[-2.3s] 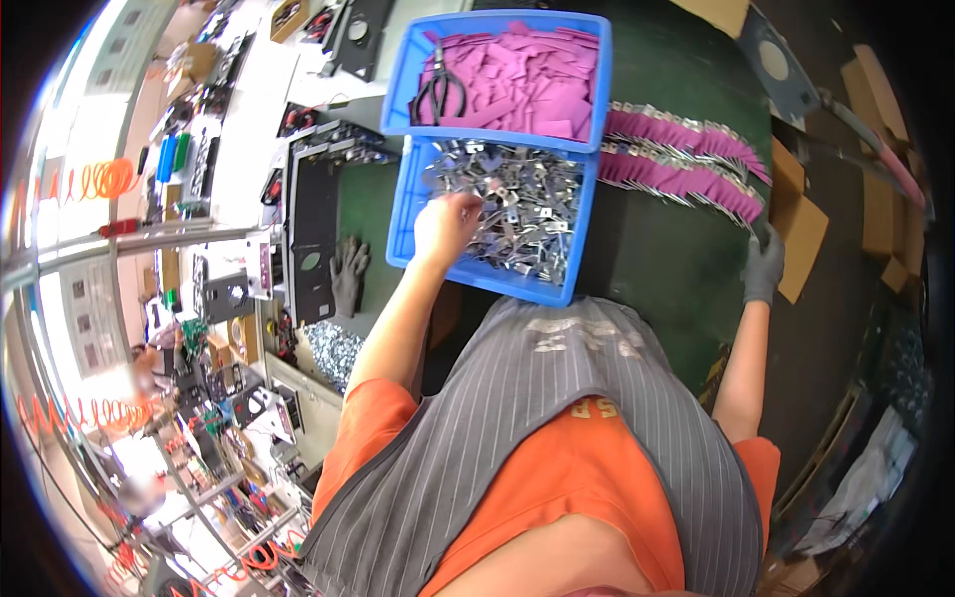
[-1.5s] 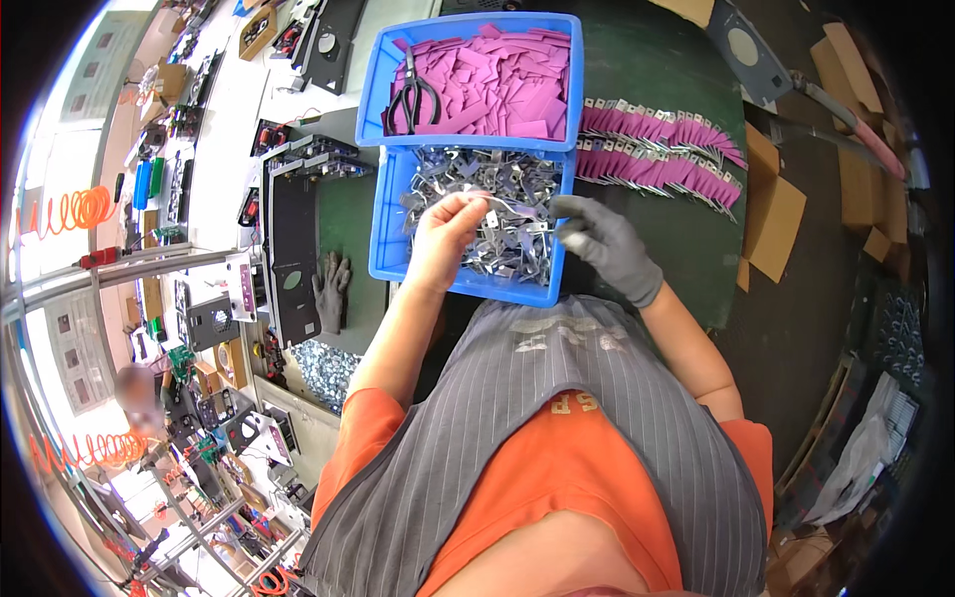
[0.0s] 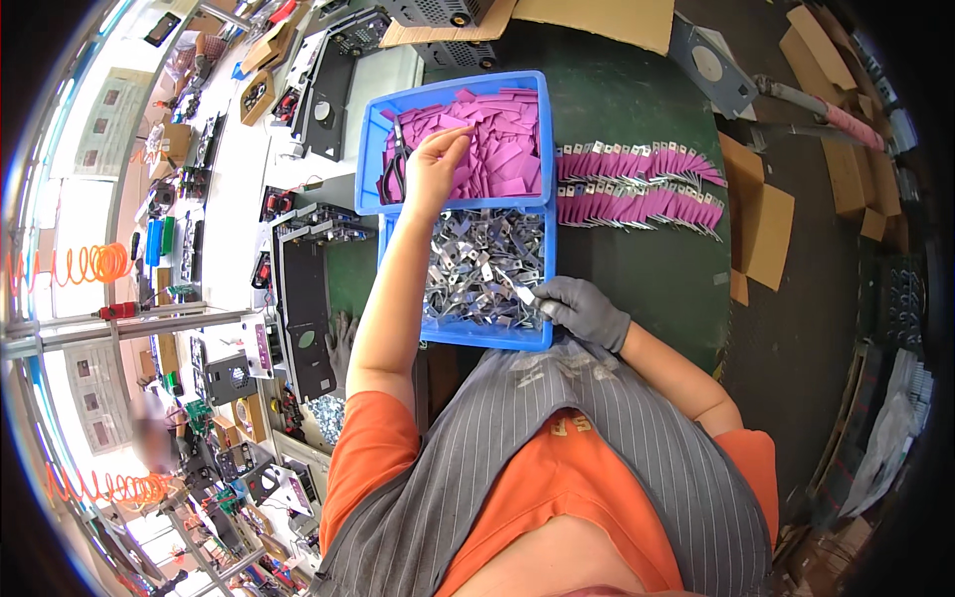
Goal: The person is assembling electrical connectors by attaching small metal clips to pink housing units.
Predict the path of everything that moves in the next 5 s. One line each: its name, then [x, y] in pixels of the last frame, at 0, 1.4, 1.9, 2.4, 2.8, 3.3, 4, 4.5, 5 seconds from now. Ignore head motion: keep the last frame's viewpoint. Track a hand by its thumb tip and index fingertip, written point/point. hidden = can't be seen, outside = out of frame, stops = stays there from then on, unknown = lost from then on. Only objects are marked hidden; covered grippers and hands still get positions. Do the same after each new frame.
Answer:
bent metal clip: [525, 296] [577, 302] [582, 297] [717, 207] [716, 222] hidden hidden hidden hidden
pink sleeve: [469, 136] [546, 285] [557, 298] [718, 193] [716, 215] hidden hidden hidden hidden
pink sleeve: hidden hidden hidden hidden hidden hidden [443, 156] [415, 281] [487, 295]
left hand: [468, 137]/[471, 125] [550, 295]/[556, 272] [564, 314]/[581, 260] [547, 302]/[546, 255] [544, 302]/[552, 274] [467, 192]/[465, 185] [456, 148]/[453, 140] [424, 283]/[426, 285] [503, 304]/[495, 281]
right hand: [550, 308]/[537, 296] [633, 301]/[610, 305] [604, 292]/[585, 282] [718, 222]/[720, 215] [726, 239]/[721, 230] [701, 237]/[704, 222] [518, 276]/[505, 260] [469, 251]/[469, 248] [559, 301]/[548, 300]

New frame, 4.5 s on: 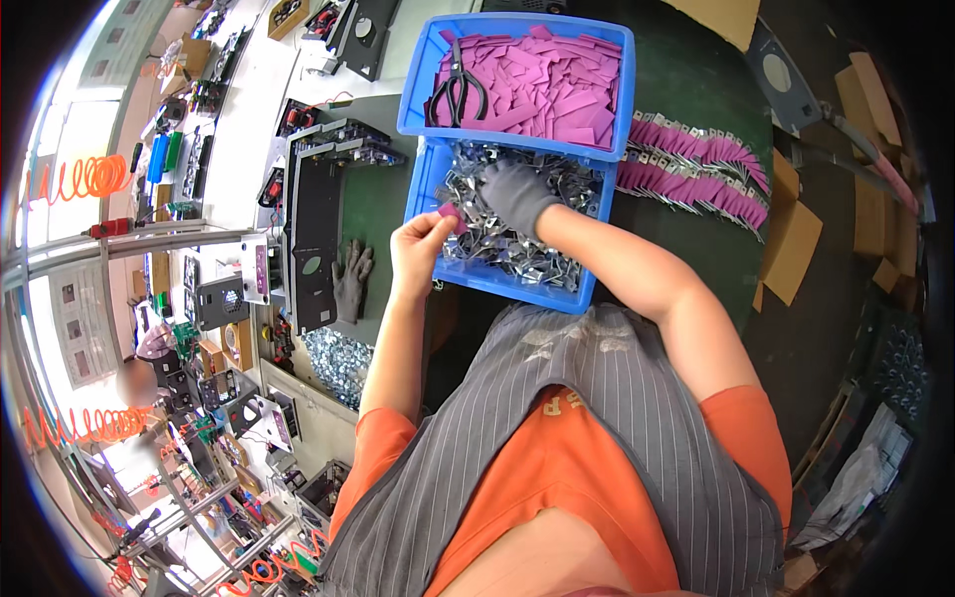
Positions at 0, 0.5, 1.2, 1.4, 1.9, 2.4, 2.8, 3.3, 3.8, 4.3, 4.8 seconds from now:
bent metal clip: hidden [571, 252] [597, 291] [618, 256] [739, 261] [746, 265] stops
pink sleeve: [451, 216] [532, 243] [580, 293] [616, 243] [740, 254] stops
bent metal clip: hidden hidden hidden hidden hidden hidden [456, 207] [566, 243] [572, 258] [583, 241] [639, 266]
pink sleeve: hidden hidden hidden hidden hidden hidden hidden hidden hidden [536, 85] [600, 225]
left hand: [455, 220]/[456, 223] [540, 257]/[536, 231] [579, 299]/[579, 287] [584, 282]/[591, 254] [554, 278]/[563, 254] [444, 201]/[450, 192] [459, 211]/[454, 205] [527, 205]/[528, 192] [502, 68]/[506, 54] [539, 87]/[535, 83] [588, 228]/[579, 219]
right hand: [503, 194]/[502, 191] [613, 265]/[599, 262] [605, 291]/[602, 268] [636, 275]/[637, 260] [751, 280]/[752, 271] [715, 251]/[726, 232] [650, 240]/[653, 216] [583, 258]/[575, 248] [596, 269]/[579, 250] [613, 272]/[596, 253] [678, 305]/[656, 292]

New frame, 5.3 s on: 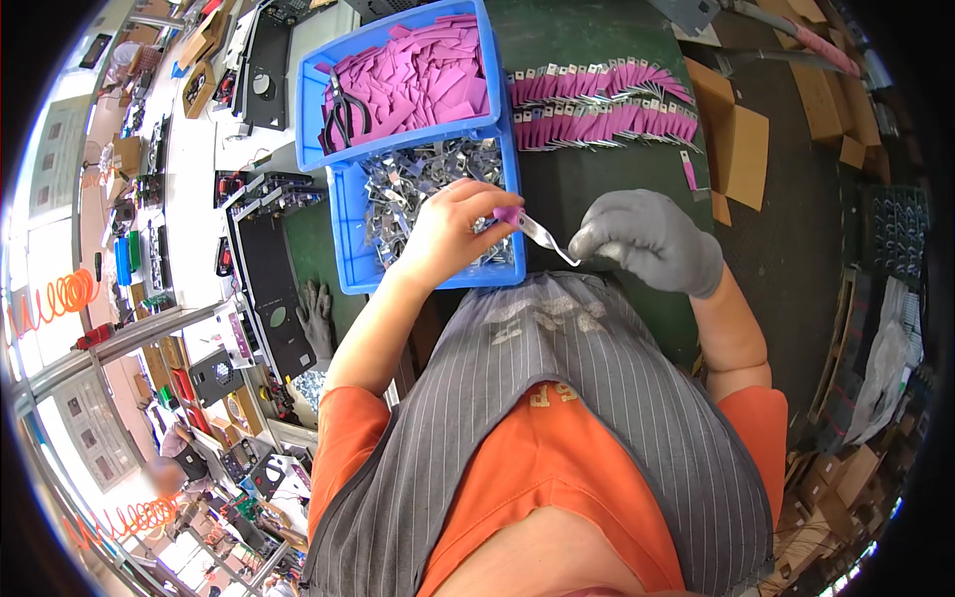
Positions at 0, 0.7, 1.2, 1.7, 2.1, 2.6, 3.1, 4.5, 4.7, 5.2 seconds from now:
bent metal clip: [543, 239] [555, 238] [669, 187] [677, 180] stops
pink sleeve: [507, 215] [529, 242] [667, 179] [677, 171] stops
bent metal clip: hidden hidden hidden hidden hidden [474, 247] [502, 225] [524, 205] [526, 214] [545, 224]
pink sleeve: hidden hidden hidden hidden hidden hidden hidden [496, 198] [498, 199] [520, 228]
left hand: [516, 227]/[517, 199] [540, 255]/[537, 239] [524, 241]/[525, 215] [522, 248]/[523, 233] [413, 219]/[402, 220] [470, 253]/[465, 245] [491, 191]/[489, 177] [508, 209]/[496, 204] [515, 215]/[506, 198] [534, 246]/[531, 230]
right hand: [613, 245]/[588, 247] [575, 224]/[556, 214] [681, 202]/[678, 193] [691, 190]/[703, 165] [690, 181]/[696, 164] [533, 241]/[517, 196] [550, 249]/[531, 236] [594, 229]/[572, 210] [597, 233]/[573, 219] [563, 216]/[548, 202]

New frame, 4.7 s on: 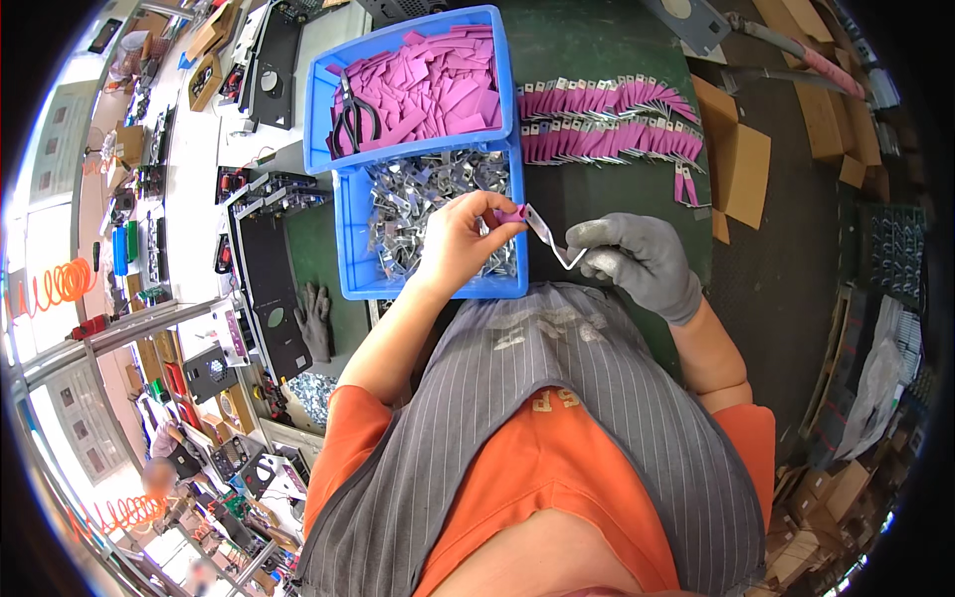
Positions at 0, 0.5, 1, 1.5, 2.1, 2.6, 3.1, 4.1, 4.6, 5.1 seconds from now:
bent metal clip: [549, 239] [556, 243] [672, 202] [687, 209] [677, 191] stops
pink sleeve: [510, 215] [529, 245] [671, 195] [685, 201] [678, 184] stops
bent metal clip: hidden hidden hidden hidden hidden hidden hidden [505, 263] [509, 258] [545, 215]
pink sleeve: hidden hidden hidden hidden hidden hidden hidden hidden [404, 88] [478, 160]
left hand: [522, 228]/[513, 211] [538, 259]/[536, 244] [529, 259]/[536, 235] [537, 266]/[544, 245] [501, 242]/[503, 232] [410, 228]/[408, 223] [412, 220]/[402, 214] [424, 79]/[419, 71] [414, 89]/[405, 91] [482, 168]/[464, 169]
right hand: [603, 251]/[581, 237] [569, 231]/[554, 217] [673, 218]/[676, 208] [682, 222]/[691, 212] [684, 205]/[710, 187] [597, 204]/[603, 175] [536, 238]/[531, 216] [525, 262]/[511, 250] [533, 258]/[513, 249] [587, 228]/[576, 205]

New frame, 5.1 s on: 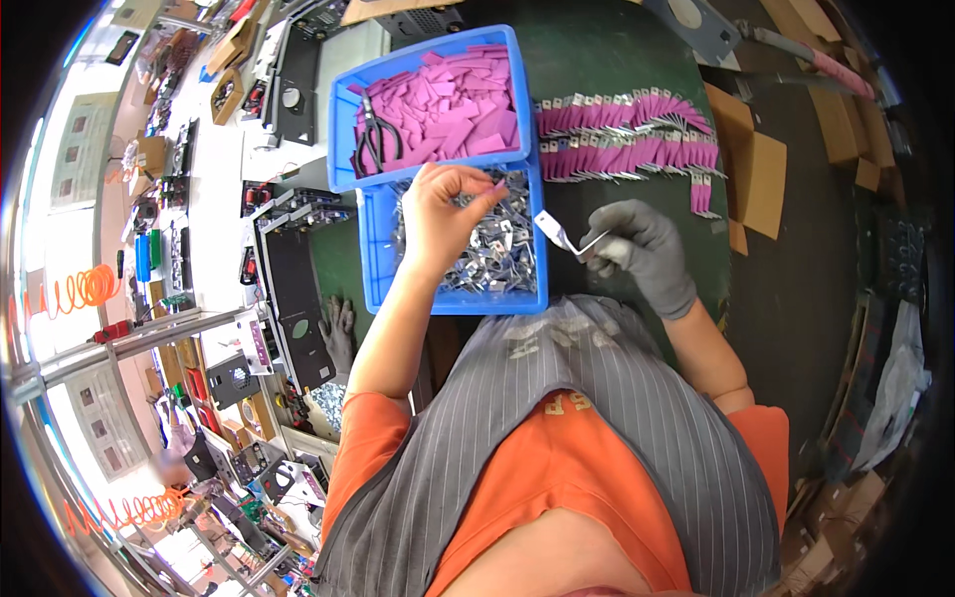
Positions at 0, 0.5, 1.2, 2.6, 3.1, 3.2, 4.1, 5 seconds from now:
bent metal clip: [561, 236] [556, 249] [558, 262] [691, 210] stops
pink sleeve: [495, 184] [523, 218] [527, 238] [689, 201] stops
bent metal clip: hidden hidden hidden hidden [486, 237] [500, 241] [571, 214] [581, 261]
pink sleeve: hidden hidden hidden hidden hidden hidden [465, 121] [542, 255]
left hand: [501, 188]/[484, 189] [522, 221]/[513, 220] [528, 238]/[517, 236] [447, 228]/[444, 220] [466, 249]/[460, 249] [479, 253]/[473, 251] [471, 137]/[463, 132] [543, 266]/[552, 244]
right hand: [603, 246]/[592, 224] [606, 279]/[604, 264] [610, 280]/[600, 264] [700, 214]/[705, 201] [535, 247]/[525, 225] [537, 248]/[527, 228] [593, 246]/[579, 232] [611, 258]/[586, 242]

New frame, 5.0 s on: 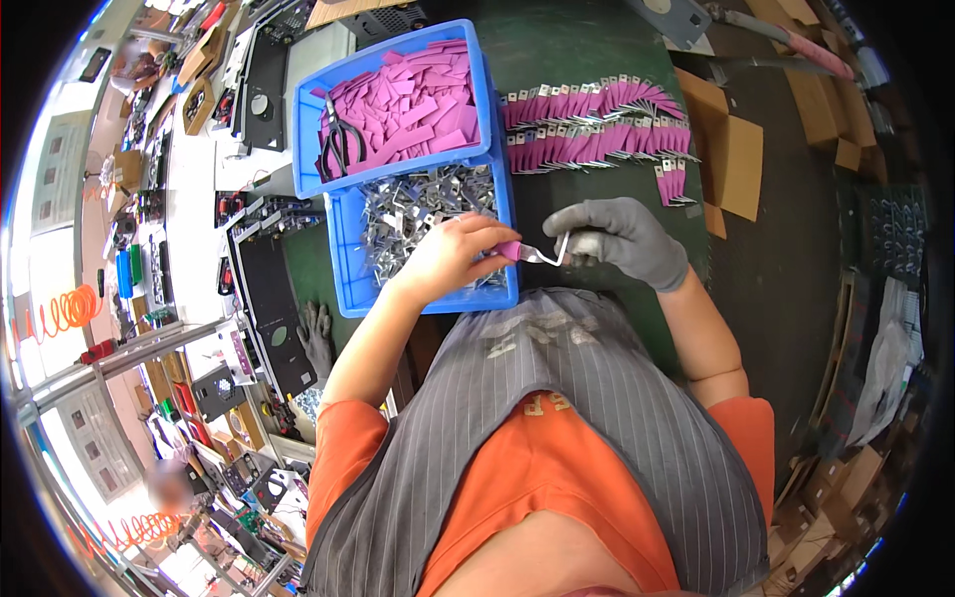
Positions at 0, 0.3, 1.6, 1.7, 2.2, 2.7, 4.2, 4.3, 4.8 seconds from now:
bent metal clip: [540, 257] [543, 261] [653, 196] [653, 196] [653, 196] [653, 196] [653, 196] [653, 196] hidden
pink sleeve: [507, 251] [527, 269] [651, 189] [651, 189] [651, 189] [651, 189] [651, 189] [651, 189] hidden
bent metal clip: hidden hidden hidden hidden hidden [510, 226] [523, 267] [538, 242] [659, 199]
pink sleeve: hidden hidden hidden [421, 125] [397, 184] [461, 246] [510, 274] [532, 236] [657, 190]
left hand: [511, 261]/[519, 238] [532, 282]/[532, 265] [426, 131]/[423, 118] [428, 135]/[427, 122] [396, 184]/[398, 185] [472, 259]/[466, 251] [517, 284]/[513, 262] [487, 260]/[480, 237] [438, 256]/[430, 244]
right hand: [579, 250]/[552, 235] [555, 258]/[548, 241] [525, 205]/[527, 187] [486, 223]/[480, 208] [454, 216]/[456, 212] [528, 197]/[503, 186] [542, 249]/[529, 246] [580, 242]/[568, 233] [670, 206]/[673, 190]

